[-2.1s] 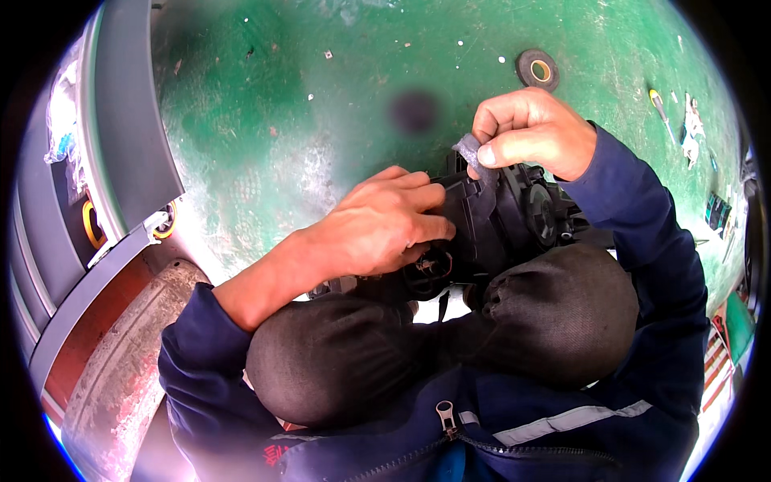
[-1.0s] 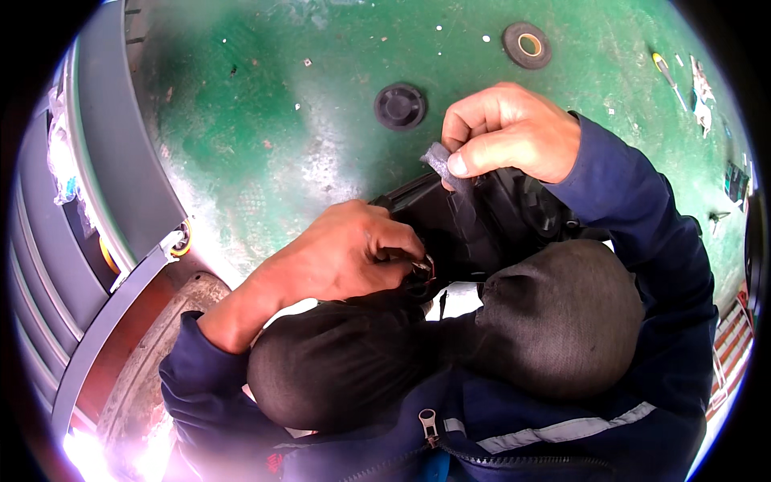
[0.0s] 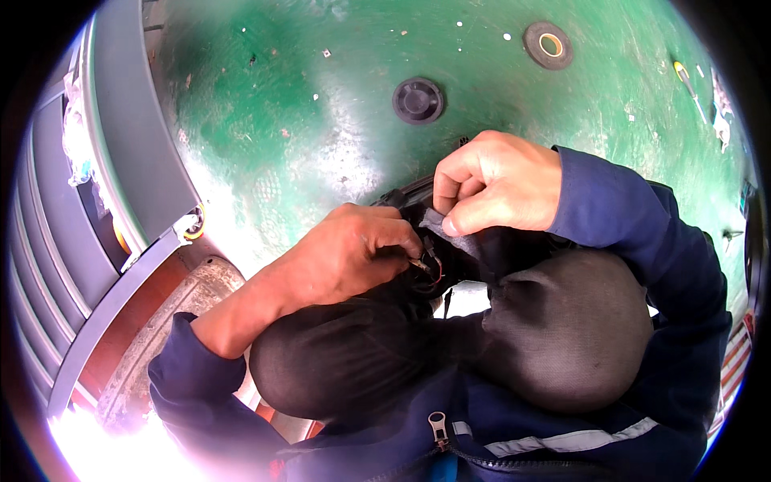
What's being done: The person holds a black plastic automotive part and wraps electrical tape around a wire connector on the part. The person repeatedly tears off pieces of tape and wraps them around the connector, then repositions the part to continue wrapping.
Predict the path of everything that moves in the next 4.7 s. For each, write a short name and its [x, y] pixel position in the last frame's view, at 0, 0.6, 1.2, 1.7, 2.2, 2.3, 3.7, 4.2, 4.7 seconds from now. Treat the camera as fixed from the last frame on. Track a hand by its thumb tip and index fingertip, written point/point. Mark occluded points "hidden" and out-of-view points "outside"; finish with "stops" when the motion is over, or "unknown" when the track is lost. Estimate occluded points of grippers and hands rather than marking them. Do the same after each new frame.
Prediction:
strip of black electrical tape: [443, 229] [436, 254] hidden hidden hidden hidden [462, 256] stops
red and black wires with connector: [429, 268] [433, 267] [438, 263] [443, 259] stops
left hand: [398, 264]/[418, 254] [407, 257]/[418, 249] [419, 260]/[416, 253] [424, 256]/[412, 233] [426, 245]/[412, 222] [426, 243]/[411, 222] [427, 247]/[419, 231] [418, 255]/[431, 248] [423, 255]/[430, 245]
right hand: [453, 230]/[455, 219] [454, 253]/[441, 252] [452, 242]/[463, 234] [456, 255]/[458, 249] [453, 253]/[452, 250] [455, 251]/[453, 249] [452, 246]/[465, 252] [452, 251]/[456, 255] [457, 249]/[463, 251]

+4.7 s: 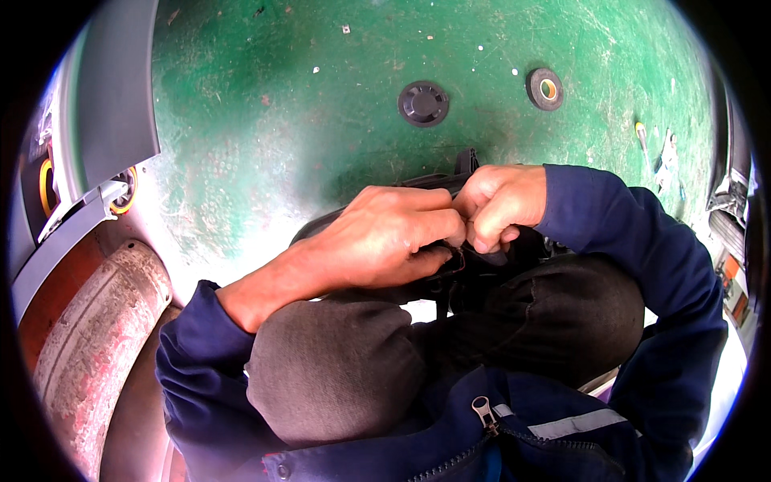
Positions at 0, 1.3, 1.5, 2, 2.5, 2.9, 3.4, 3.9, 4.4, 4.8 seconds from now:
strip of black electrical tape: [488, 255] [468, 233] [470, 240] [473, 229] [459, 235] [450, 243] [449, 235] [445, 243] [448, 253] [450, 259]
left hand: [437, 252]/[454, 242] [434, 240]/[452, 222] [435, 240]/[452, 226] [439, 234]/[455, 223] [438, 223]/[447, 217] [436, 219]/[449, 214] [433, 222]/[442, 216] [438, 226]/[442, 210] [439, 235]/[449, 215] [430, 237]/[446, 226]
right hand: [483, 247]/[482, 250] [487, 255]/[486, 234] [491, 250]/[490, 234] [493, 235]/[486, 225] [485, 250]/[477, 242] [470, 265]/[456, 251] [467, 228]/[464, 229] [457, 232]/[465, 226] [466, 231]/[466, 231] [467, 236]/[446, 227]

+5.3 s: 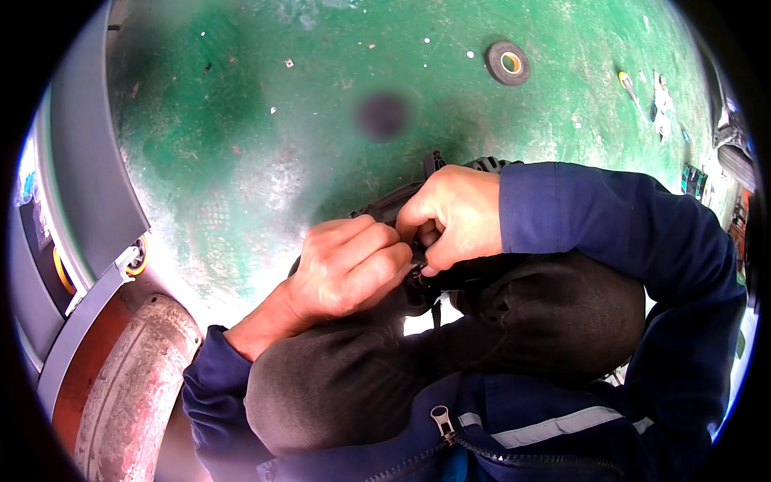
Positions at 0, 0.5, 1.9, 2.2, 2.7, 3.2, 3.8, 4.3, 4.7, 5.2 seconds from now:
strip of black electrical tape: [417, 254] [425, 260] [443, 203] [445, 202] [436, 209] [408, 252] [414, 246] [417, 231] [415, 238] [416, 246]
red and black wires with connector: [420, 275] [421, 274] [426, 262] [427, 255] [422, 254] [415, 265] [421, 262] [419, 259] [423, 259] [425, 271]
left hand: [402, 258]/[403, 253] [404, 266]/[408, 257] [410, 258]/[408, 248] [413, 252]/[406, 243] [409, 238]/[407, 231] [402, 240]/[412, 231] [399, 237]/[410, 231] [406, 244]/[409, 225] [402, 247]/[407, 225] [399, 254]/[403, 246]
right hand: [433, 277]/[415, 254] [449, 268]/[448, 245] [442, 234]/[441, 221] [449, 235]/[446, 221] [433, 247]/[432, 230] [435, 281]/[431, 251] [421, 244]/[431, 232] [432, 234]/[440, 220] [439, 245]/[442, 235] [438, 244]/[410, 238]

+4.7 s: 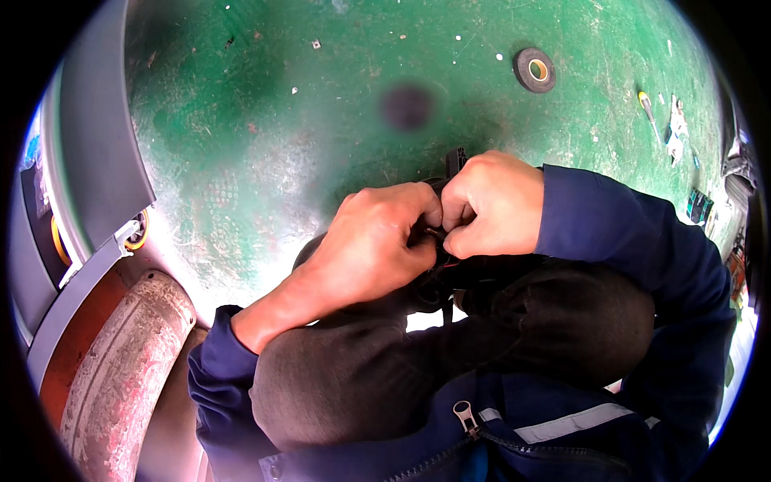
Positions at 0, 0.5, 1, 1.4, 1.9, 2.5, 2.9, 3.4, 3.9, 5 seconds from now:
strip of black electrical tape: [436, 234] [437, 242] [435, 250] [433, 248] [437, 253] [435, 234] [437, 232] [445, 225] [451, 202] [438, 198]
red and black wires with connector: [442, 255] [444, 267] [443, 269] [441, 264] [443, 266] [443, 261] [444, 260] [449, 257] [452, 250] [452, 243]
left hand: [421, 241]/[429, 220] [418, 248]/[426, 240] [417, 251]/[423, 246] [416, 250]/[417, 245] [420, 251]/[417, 246] [422, 252]/[416, 246] [426, 249]/[420, 245] [430, 252]/[433, 239] [436, 244]/[433, 231] [433, 232]/[421, 197]
right hand: [460, 242]/[462, 232] [459, 241]/[431, 233] [452, 240]/[445, 230] [447, 236]/[455, 229] [449, 220]/[453, 209] [451, 210]/[444, 206] [431, 211]/[427, 192] [444, 205]/[427, 179] [458, 189]/[437, 167] [444, 192]/[433, 170]

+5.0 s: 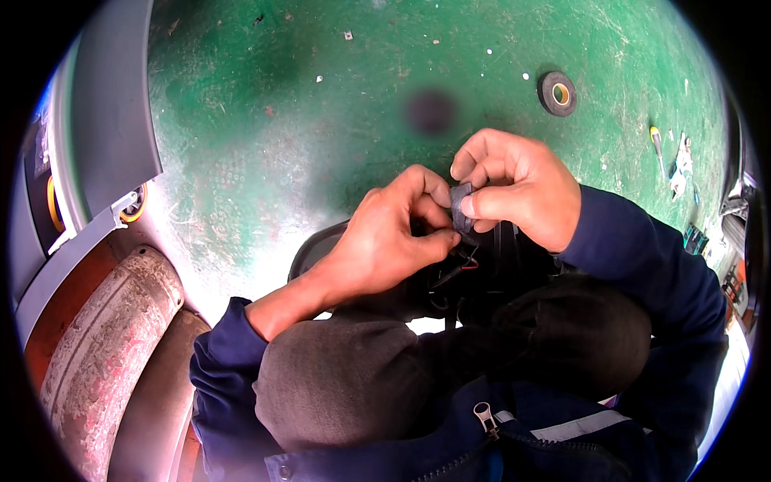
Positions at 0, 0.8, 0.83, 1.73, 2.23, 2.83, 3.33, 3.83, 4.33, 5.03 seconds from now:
strip of black electrical tape: [461, 207] [456, 211] [455, 215] [455, 219] [455, 225] [458, 235] [465, 238] [461, 232] hidden hidden
red and black wires with connector: [466, 253] [463, 251] [462, 251] [462, 255] [461, 255] [460, 255] [459, 261] [462, 262] [461, 270] [459, 277]
left hand: [449, 240]/[441, 204] [447, 230]/[441, 204] [447, 228]/[440, 204] [435, 230]/[437, 199] [441, 227]/[439, 198] [438, 227]/[449, 199] [441, 244]/[458, 223] [451, 248]/[451, 231] [444, 248]/[450, 225] [421, 268]/[444, 259]
right hand: [469, 203]/[459, 179] [468, 224]/[464, 204] [469, 229]/[464, 209] [481, 180]/[471, 190] [463, 227]/[468, 243] [470, 236]/[487, 230] [472, 241]/[490, 232] [473, 244]/[486, 235] [476, 254]/[477, 252] [464, 255]/[451, 247]

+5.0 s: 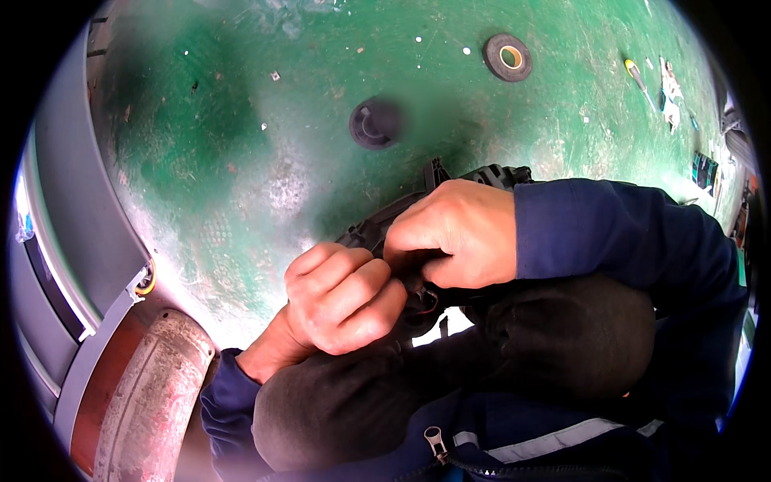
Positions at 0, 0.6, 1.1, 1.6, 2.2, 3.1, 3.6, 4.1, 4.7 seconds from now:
strip of black electrical tape: hidden [414, 287] [416, 275] [420, 259] [424, 254] [426, 238] [424, 244] [427, 240] [421, 248]
red and black wires with connector: [423, 296] [422, 298] [423, 296] [425, 288] [435, 278] [436, 269] [435, 268] [430, 272] [428, 271]
left hand: [386, 294]/[398, 285] [394, 284]/[396, 275] [401, 283]/[398, 272] [415, 275]/[406, 260] [429, 269]/[428, 259] [422, 262]/[428, 260] [417, 256]/[427, 253] [419, 238]/[421, 255] [407, 247]/[410, 235]
right hand: [427, 271]/[412, 266] [432, 263]/[445, 256] [433, 269]/[410, 234] [441, 235]/[434, 231] [439, 233]/[432, 229] [437, 246]/[427, 238] [450, 245]/[436, 243] [458, 233]/[430, 225] [436, 260]/[442, 254]

